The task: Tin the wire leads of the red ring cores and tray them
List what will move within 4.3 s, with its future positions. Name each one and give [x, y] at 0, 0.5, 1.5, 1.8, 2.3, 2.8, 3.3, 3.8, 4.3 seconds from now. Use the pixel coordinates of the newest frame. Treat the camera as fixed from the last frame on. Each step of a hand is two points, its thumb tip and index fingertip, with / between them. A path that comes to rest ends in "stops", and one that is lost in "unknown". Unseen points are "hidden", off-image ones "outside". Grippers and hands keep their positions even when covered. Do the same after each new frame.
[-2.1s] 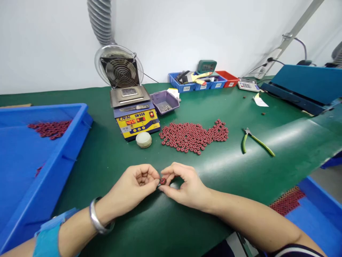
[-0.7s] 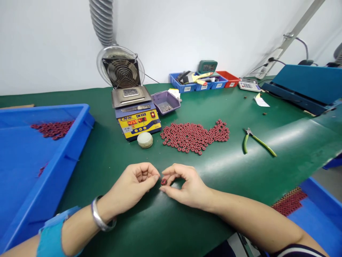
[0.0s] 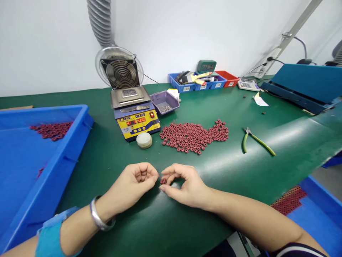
right hand: [161, 189]/[161, 176] [162, 190]/[161, 178] [161, 190]/[160, 178] [161, 190]/[160, 178] [161, 190]/[161, 176] [162, 189]/[161, 176] [162, 186]/[162, 176] [161, 184]/[164, 179] [161, 180]/[163, 175]

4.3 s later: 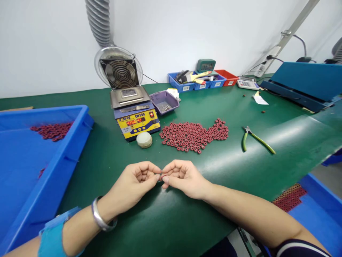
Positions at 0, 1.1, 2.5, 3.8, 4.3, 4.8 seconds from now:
left hand: [164, 175]/[162, 176] [163, 178]/[159, 183] [161, 176]/[158, 181] [166, 175]/[164, 175] [158, 174]/[156, 176] [162, 176]/[161, 180]
right hand: [162, 179]/[164, 174] [160, 185]/[163, 175] [163, 179]/[163, 174] [165, 175]/[162, 164] [164, 175]/[164, 157] [162, 179]/[163, 161]

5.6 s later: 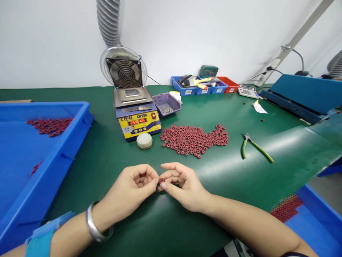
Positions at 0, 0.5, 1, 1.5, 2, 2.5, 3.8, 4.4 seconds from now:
red ring core with wire leads: [161, 181] [162, 182] [162, 182] [164, 178] [165, 175] [160, 178] [162, 180] [162, 180]
left hand: [163, 180]/[158, 185] [164, 181]/[160, 187] [165, 179]/[160, 187] [162, 179]/[156, 181] [164, 179]/[159, 177] [164, 181]/[159, 176] [166, 184]/[166, 176] [166, 186]/[166, 177]
right hand: [161, 187]/[161, 168] [161, 187]/[161, 169] [160, 186]/[162, 183] [163, 180]/[164, 176] [164, 183]/[162, 163] [165, 186]/[163, 158] [169, 184]/[167, 187] [168, 185]/[167, 188]

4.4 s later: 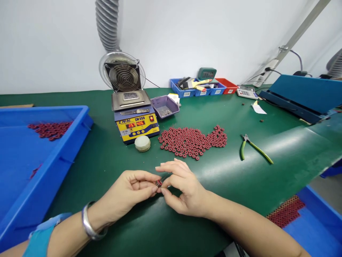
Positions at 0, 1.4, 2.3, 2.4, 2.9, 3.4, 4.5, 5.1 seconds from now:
red ring core with wire leads: [158, 183] [159, 185] [152, 170] [151, 166] [156, 163] [157, 168] [139, 89] [133, 91]
left hand: [162, 189]/[163, 180] [162, 188]/[163, 186] [153, 171]/[153, 167] [150, 170]/[148, 165] [142, 169]/[140, 167] [135, 165]/[136, 163] [147, 182]/[148, 175] [147, 186]/[148, 178]
right hand: [164, 189]/[163, 192] [167, 183]/[167, 183] [159, 182]/[160, 173] [151, 181]/[149, 172] [143, 173]/[147, 166] [144, 177]/[151, 169] [131, 88]/[134, 90] [126, 91]/[126, 90]

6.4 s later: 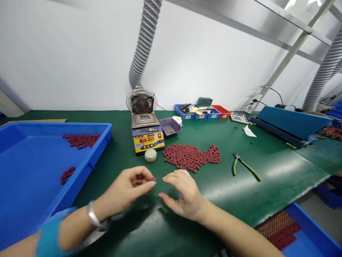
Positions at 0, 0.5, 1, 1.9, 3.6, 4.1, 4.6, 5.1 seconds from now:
red ring core with wire leads: [153, 179] hidden hidden [42, 192] stops
red ring core with wire leads: hidden hidden [180, 176] [149, 110] [150, 175] [126, 179] [92, 185] [41, 193]
red ring core with wire leads: hidden hidden hidden hidden hidden hidden [181, 174] [153, 138]
right hand: [167, 193]/[163, 183] [198, 178]/[199, 173] [182, 178]/[182, 175] [146, 111]/[145, 111] [175, 181]/[175, 170] [192, 173]/[193, 171] [181, 175]/[180, 174] [151, 141]/[154, 138]

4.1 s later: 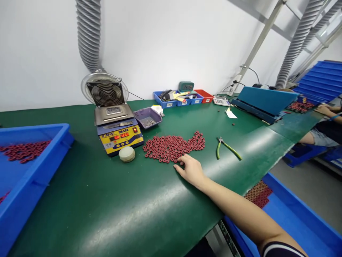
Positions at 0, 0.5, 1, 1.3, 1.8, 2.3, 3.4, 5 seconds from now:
red ring core with wire leads: [99, 188] [48, 207] outside stops
red ring core with wire leads: hidden [162, 171] [118, 136] [93, 147] [95, 158] [110, 102] [109, 105] hidden
right hand: [176, 165]/[177, 163] [161, 172]/[161, 170] [114, 140]/[120, 136] [88, 153]/[95, 146] [90, 167]/[96, 159] [109, 105]/[110, 108] [109, 105]/[109, 102] [175, 167]/[175, 162]

